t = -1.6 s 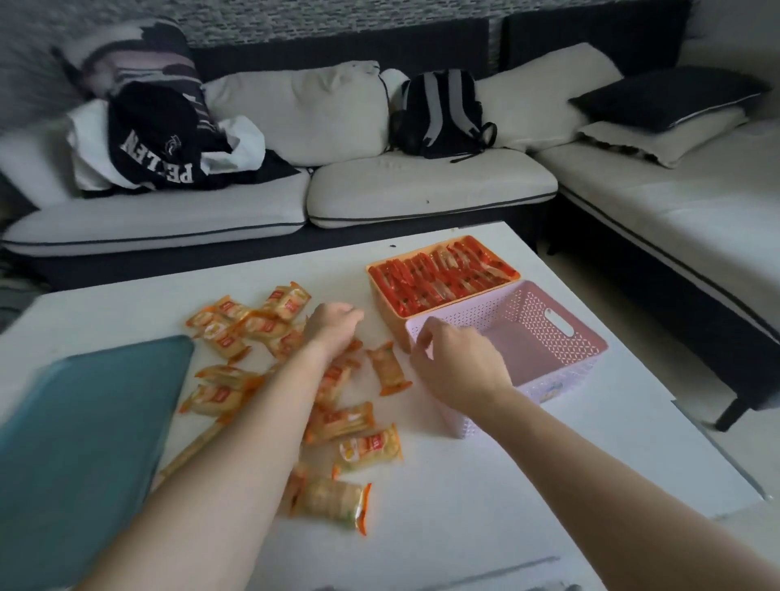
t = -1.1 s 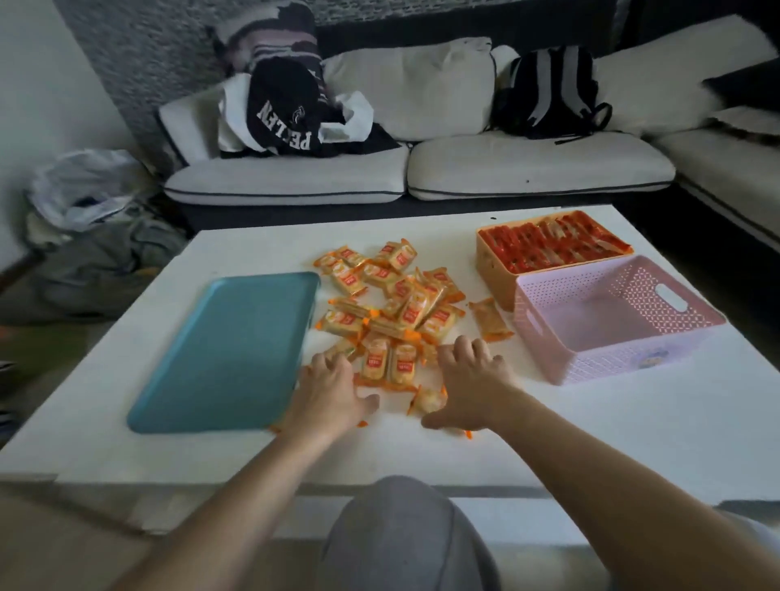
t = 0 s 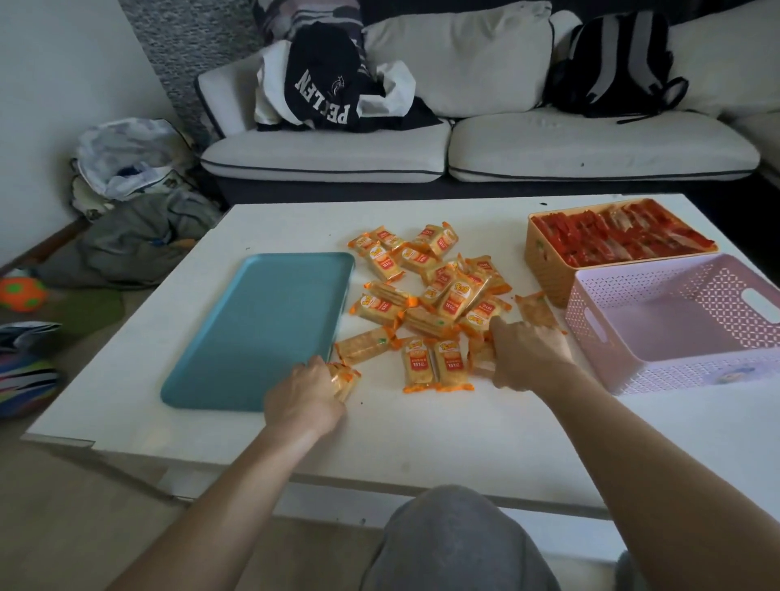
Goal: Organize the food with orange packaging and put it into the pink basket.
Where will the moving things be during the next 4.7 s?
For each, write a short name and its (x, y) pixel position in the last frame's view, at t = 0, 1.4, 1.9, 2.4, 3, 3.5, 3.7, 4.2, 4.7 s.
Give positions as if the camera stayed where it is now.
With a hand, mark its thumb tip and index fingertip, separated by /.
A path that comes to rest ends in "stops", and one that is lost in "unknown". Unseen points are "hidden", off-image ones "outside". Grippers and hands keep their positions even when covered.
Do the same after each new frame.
bunch of orange snack packets: (427, 363) (640, 280) (618, 351) (620, 372) (620, 378) (591, 380) (591, 379) (595, 373) (583, 374)
left hand: (331, 398)/(321, 376) (720, 231)/(644, 243) (603, 315)/(610, 306) (535, 312)/(556, 307) (541, 309)/(559, 308) (573, 332)/(577, 316) (577, 332)/(569, 320) (581, 341)/(569, 323) (560, 344)/(567, 325)
right hand: (500, 369)/(498, 336) (687, 247)/(681, 271) (693, 322)/(707, 326) (571, 335)/(571, 335) (570, 352)/(572, 337) (588, 346)/(575, 327) (627, 330)/(637, 336) (625, 331)/(621, 329) (572, 352)/(570, 333)

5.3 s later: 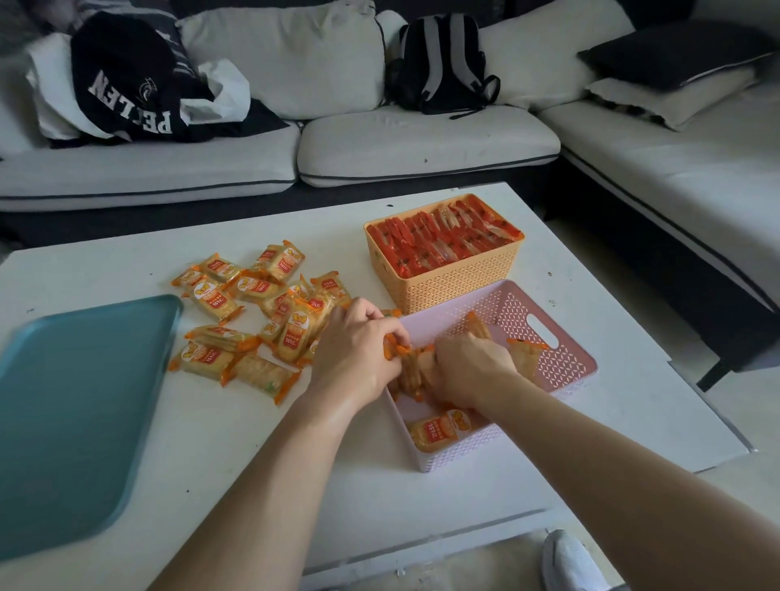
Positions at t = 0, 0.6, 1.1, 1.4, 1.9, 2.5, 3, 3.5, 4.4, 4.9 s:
bunch of orange snack packets: (436, 378) (434, 375) (440, 373) (445, 369) (442, 364) (440, 372) (440, 365) (454, 365) (425, 372) (417, 366)
left hand: (398, 353)/(406, 339) (409, 348)/(403, 325) (429, 354)/(416, 340) (423, 351)/(415, 336) (427, 350)/(415, 335) (419, 350)/(416, 341) (436, 350)/(433, 308) (436, 347)/(433, 332) (413, 340)/(436, 339) (410, 340)/(422, 329)
right hand: (433, 365)/(438, 359) (431, 367)/(429, 362) (446, 423)/(444, 406) (460, 362)/(448, 347) (468, 334)/(448, 329) (426, 367)/(441, 369) (445, 344)/(434, 333) (480, 345)/(489, 334) (415, 395)/(391, 378) (404, 392)/(409, 412)

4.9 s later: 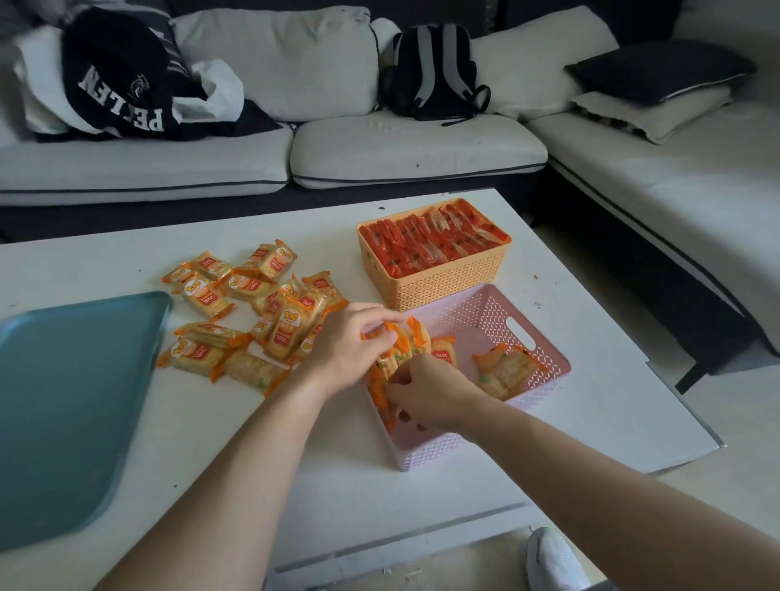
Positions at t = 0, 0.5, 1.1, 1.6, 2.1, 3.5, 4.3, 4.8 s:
bunch of orange snack packets: (407, 363) (410, 362) (416, 362) (400, 371) (399, 369) (394, 378) (401, 376) (402, 376)
left hand: (400, 338)/(412, 327) (389, 383)/(402, 352) (402, 387)/(429, 325) (398, 397)/(410, 331) (398, 390)/(418, 331) (421, 393)/(407, 334) (441, 390)/(421, 336) (426, 401)/(417, 324)
right hand: (394, 388)/(399, 408) (465, 355)/(453, 340) (445, 356)/(449, 328) (408, 379)/(400, 341) (496, 365)/(490, 362) (476, 374)/(475, 355) (437, 400)/(435, 388) (452, 396)/(433, 381)

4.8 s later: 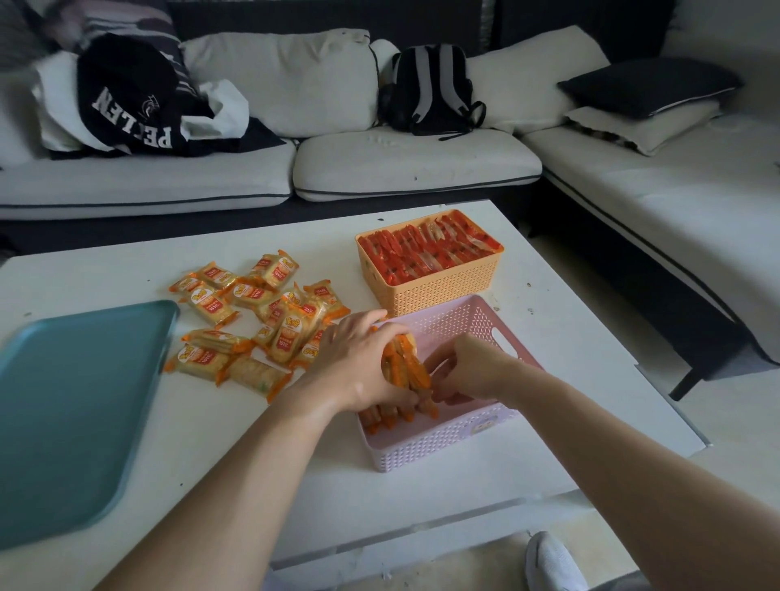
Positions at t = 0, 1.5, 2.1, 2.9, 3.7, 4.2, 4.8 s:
bunch of orange snack packets: (253, 347) (233, 356) (186, 358) (261, 332) (365, 285) (471, 355) (456, 368)
left hand: (421, 401)/(412, 328) (244, 392)/(228, 365) (182, 338)/(195, 340) (266, 311)/(259, 319) (382, 256)/(381, 266) (473, 266)/(458, 290) (439, 381)/(435, 353)
right hand: (445, 397)/(428, 382) (270, 341)/(295, 306) (179, 333)/(179, 343) (292, 313)/(322, 306) (379, 250)/(388, 246) (502, 290)/(505, 292) (453, 356)/(441, 312)

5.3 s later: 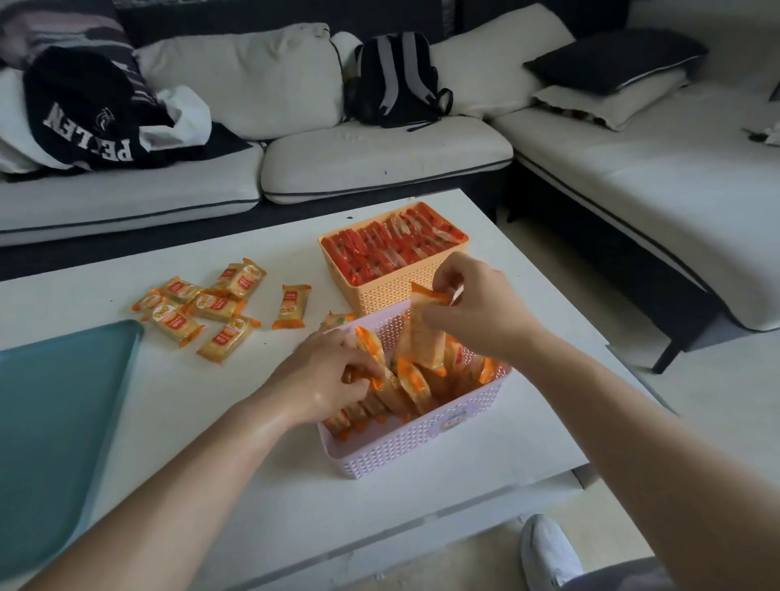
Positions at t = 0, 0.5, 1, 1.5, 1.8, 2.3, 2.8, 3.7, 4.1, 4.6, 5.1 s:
bunch of orange snack packets: (363, 392) (345, 375) (355, 377) (351, 377) (337, 371) (345, 367) (355, 375) stops
bunch of orange snack packets: (441, 363) (427, 363) (424, 363) (421, 366) (410, 369) (419, 363) (426, 363) (423, 365) (421, 364) (421, 363) (410, 372)
left hand: (371, 377)/(386, 374) (331, 360)/(342, 354) (354, 425)/(338, 407) (340, 410)/(335, 412) (330, 410)/(338, 413) (365, 426)/(355, 416) (365, 422)/(357, 413) (388, 397)/(389, 381) (390, 409)/(390, 373) (390, 410)/(392, 374) (387, 414)/(396, 354)
right hand: (422, 307)/(433, 289) (362, 401)/(374, 395) (397, 383)/(412, 382) (413, 339)/(401, 338) (381, 391)/(339, 410) (373, 388)/(382, 381) (454, 341)/(445, 335) (447, 344)/(432, 350) (437, 387)/(439, 393) (442, 395)/(454, 402) (416, 397)/(418, 406)

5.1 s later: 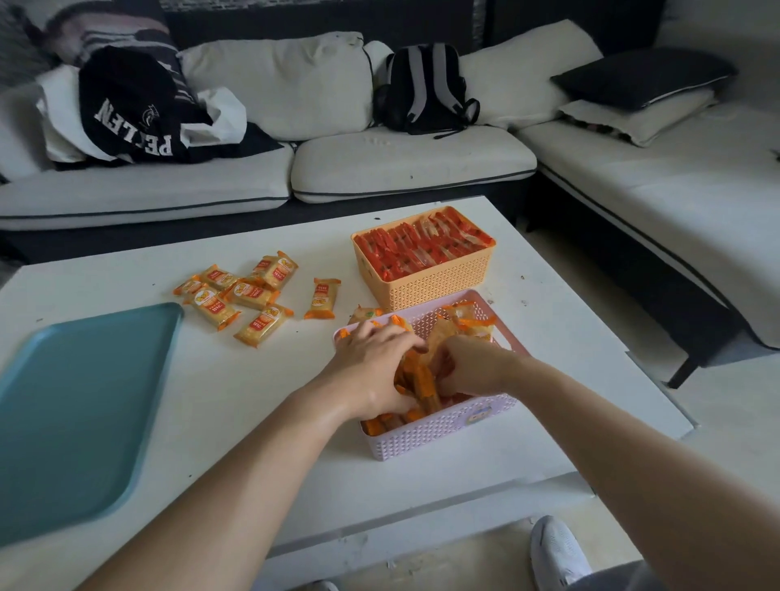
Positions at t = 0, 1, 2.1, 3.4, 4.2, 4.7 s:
bunch of orange snack packets: (439, 363) (414, 356) (424, 355) (427, 353) (426, 356) (419, 371)
left hand: (418, 399)/(427, 344) (398, 332)/(413, 319) (406, 336)/(420, 327) (417, 333)/(428, 317) (418, 333)/(428, 310) (311, 292)/(316, 283)
right hand: (443, 387)/(446, 394) (407, 323)/(423, 311) (441, 343)/(459, 325) (444, 351)/(453, 315) (475, 358)/(461, 341) (411, 305)/(391, 298)

